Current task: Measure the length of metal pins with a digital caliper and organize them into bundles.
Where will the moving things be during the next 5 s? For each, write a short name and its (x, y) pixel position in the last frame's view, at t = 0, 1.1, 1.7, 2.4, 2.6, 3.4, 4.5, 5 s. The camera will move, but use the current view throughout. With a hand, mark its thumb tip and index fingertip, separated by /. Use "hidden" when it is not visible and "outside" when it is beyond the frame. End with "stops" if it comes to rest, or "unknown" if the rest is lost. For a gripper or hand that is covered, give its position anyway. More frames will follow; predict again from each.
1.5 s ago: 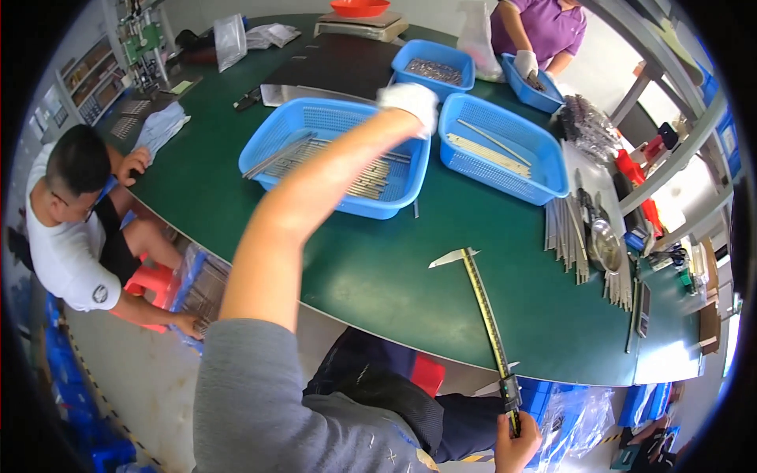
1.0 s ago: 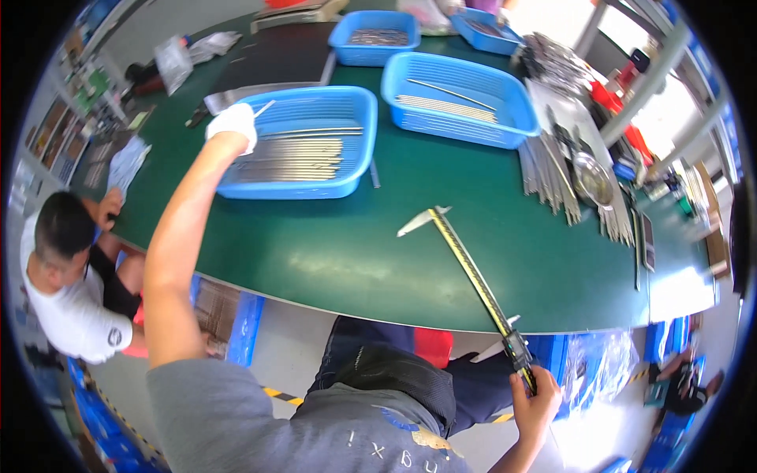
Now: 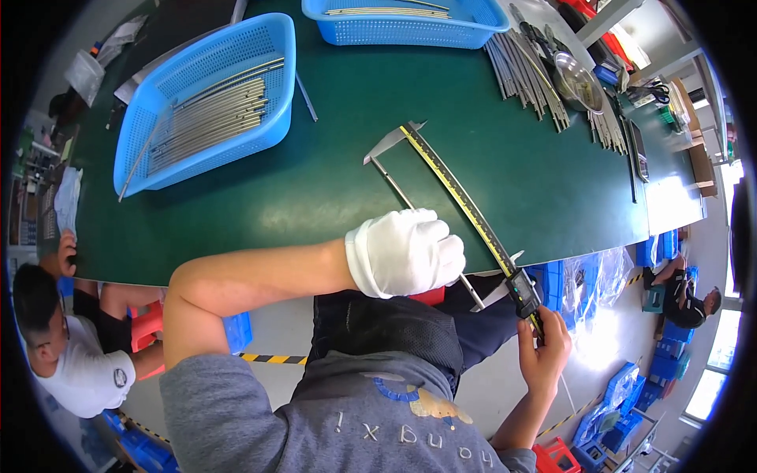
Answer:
digital caliper: (494, 246) (492, 255) (492, 255) (487, 258) (487, 262) (469, 254) (471, 215) (473, 212)
metal pin: (431, 231) (429, 231) (425, 229) (421, 227) (420, 226) (412, 229) outside hidden
left hand: (435, 268)/(441, 264) (431, 266)/(433, 262) (419, 267)/(436, 262) (422, 257)/(432, 252) (423, 254)/(433, 250) (403, 247)/(439, 241) (428, 2)/outside outside/(324, 1)
right hand: (521, 323)/(536, 310) (516, 327)/(531, 314) (516, 327)/(531, 313) (510, 330)/(526, 315) (509, 331)/(525, 317) (488, 326)/(514, 311) (493, 274)/(521, 240) (487, 268)/(514, 236)

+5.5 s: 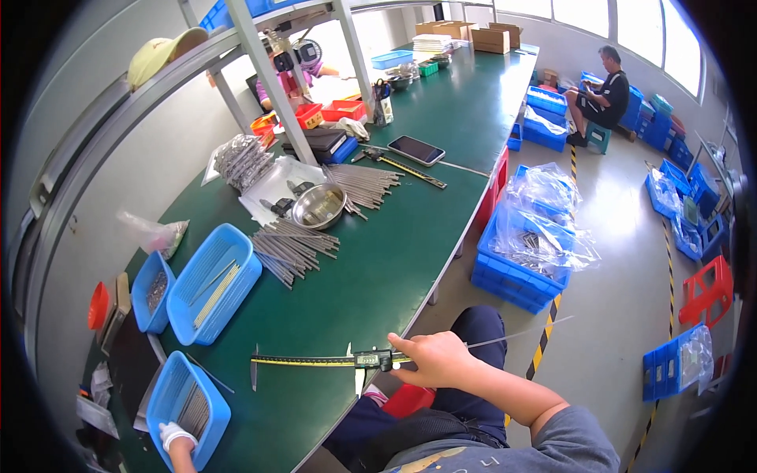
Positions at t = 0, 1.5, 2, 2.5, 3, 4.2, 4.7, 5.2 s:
digital caliper: (345, 361) (394, 351) (393, 354) (388, 362) (388, 366) (374, 374) (389, 358) (386, 345)
metal pin: hidden (353, 378) (348, 380) (335, 390) (330, 396) (317, 399) (226, 293) hidden
right hand: (395, 374)/(390, 337) (450, 370)/(448, 350) (450, 376)/(448, 354) (445, 382)/(440, 362) (437, 387)/(443, 368) (429, 397)/(438, 373) (446, 380)/(449, 362) (452, 361)/(457, 345)

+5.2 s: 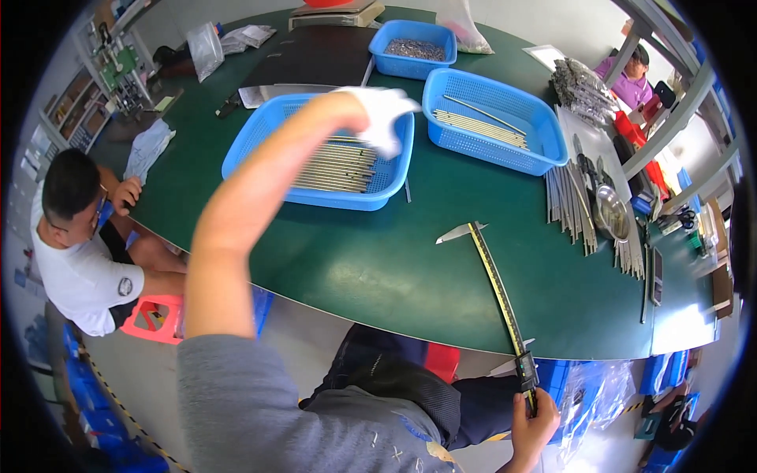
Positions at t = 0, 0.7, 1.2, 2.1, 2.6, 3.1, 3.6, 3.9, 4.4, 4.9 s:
digital caliper: (512, 329) (527, 298) (539, 256) (624, 220) (608, 228) (610, 233) (617, 240) (625, 255) (611, 292) (582, 277)
bundle of metal pins: (325, 166) (331, 168) (318, 145) (329, 139) (336, 150) (332, 150) (334, 151) (335, 148) (333, 146) (270, 65)
left hand: (387, 158)/(413, 111) (308, 185)/(334, 153) (304, 151)/(312, 144) (313, 140)/(321, 129) (319, 148)/(328, 143) (317, 149)/(326, 145) (314, 148)/(325, 142) (314, 149)/(328, 136) (314, 152)/(322, 142) (282, 76)/(283, 54)
right hand: (520, 396)/(534, 393) (552, 354)/(566, 348) (550, 299)/(562, 292) (688, 204)/(685, 176) (644, 217)/(649, 200) (606, 250)/(618, 236) (590, 267)/(603, 254) (581, 282)/(595, 270) (560, 286)/(587, 281) (523, 254)/(536, 245)

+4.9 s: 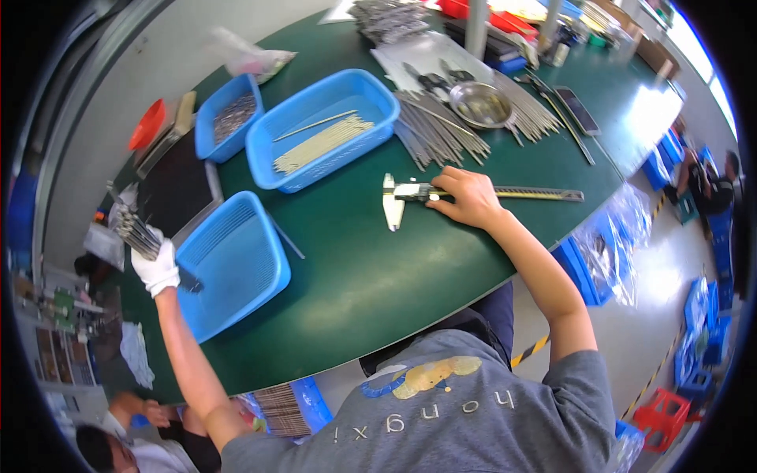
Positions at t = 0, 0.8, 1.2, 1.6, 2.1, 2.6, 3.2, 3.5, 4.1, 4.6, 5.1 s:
bundle of metal pins: (151, 246) (374, 233) (406, 232) (423, 234) (446, 237) (441, 242) (437, 236) (437, 233) (437, 234) (432, 233) (417, 224)
left hand: (166, 241)/(153, 227) (406, 216)/(385, 211) (428, 221)/(411, 217) (449, 228)/(430, 224) (468, 230)/(450, 222) (460, 232)/(448, 224) (465, 232)/(447, 222) (463, 233)/(446, 222) (462, 233)/(456, 214) (456, 230)/(445, 192) (445, 217)/(421, 186)
right hand: (432, 206)/(437, 188) (421, 276)/(414, 212) (418, 282)/(414, 224) (415, 277)/(418, 234) (415, 263)/(420, 220) (416, 262)/(419, 225) (491, 221)/(478, 195) (461, 196)/(455, 186) (438, 196)/(447, 184) (437, 195)/(441, 177) (435, 189)/(449, 172)

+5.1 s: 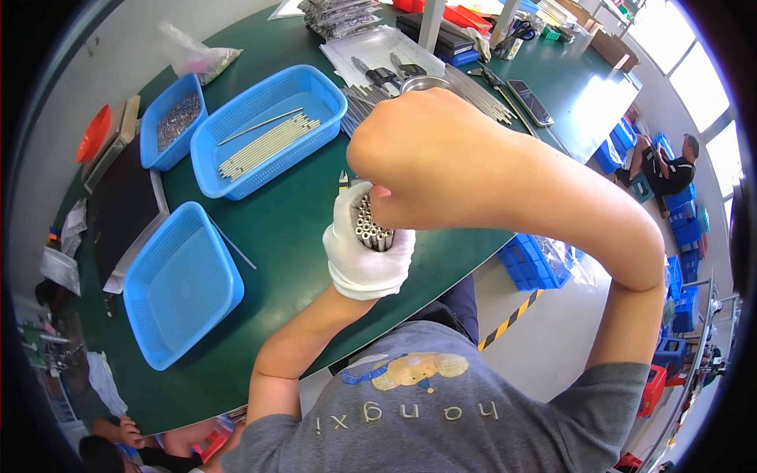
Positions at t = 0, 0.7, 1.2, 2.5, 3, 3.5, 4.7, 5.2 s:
bundle of metal pins: (374, 226) (370, 226) (379, 235) (400, 231) (399, 230) (395, 231) (393, 233) (387, 235)
metal pin: (381, 203) (463, 19) (505, 99) hidden hidden hidden hidden hidden
left hand: (402, 217)/(376, 186) (395, 214)/(385, 201) (404, 224)/(393, 224) (423, 226)/(408, 201) (426, 226)/(407, 206) (426, 238)/(402, 212) (424, 236)/(403, 213) (409, 226)/(400, 214)

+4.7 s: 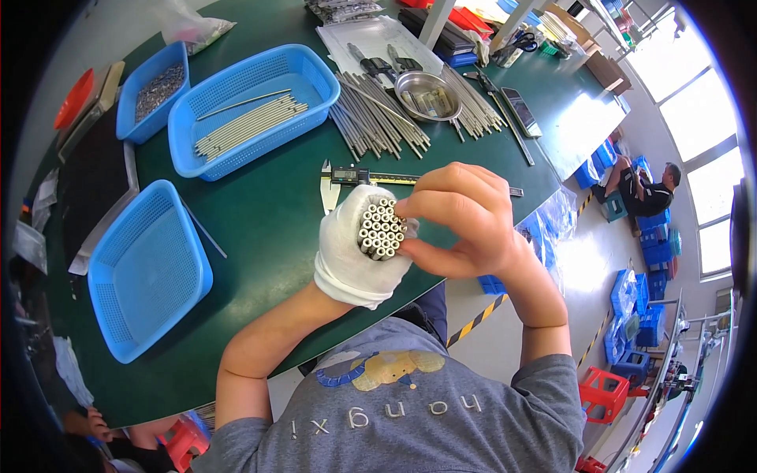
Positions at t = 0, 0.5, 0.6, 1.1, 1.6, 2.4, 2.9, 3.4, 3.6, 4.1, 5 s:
left hand: (413, 236)/(396, 211) (399, 224)/(391, 211) (398, 226)/(391, 211) (403, 236)/(388, 209) (402, 235)/(391, 210) (403, 233)/(400, 207) (405, 235)/(399, 201) (403, 230)/(395, 202) (404, 231)/(396, 202) (401, 238)/(398, 203) (404, 246)/(405, 207)
right hand: (403, 240)/(404, 204) (419, 213)/(411, 203) (417, 213)/(411, 203) (402, 222)/(401, 207) (416, 218)/(420, 202) (414, 228)/(406, 203) (406, 230)/(400, 200) (406, 224)/(394, 196) (407, 219)/(399, 194) (411, 226)/(407, 218) (417, 247)/(420, 240)

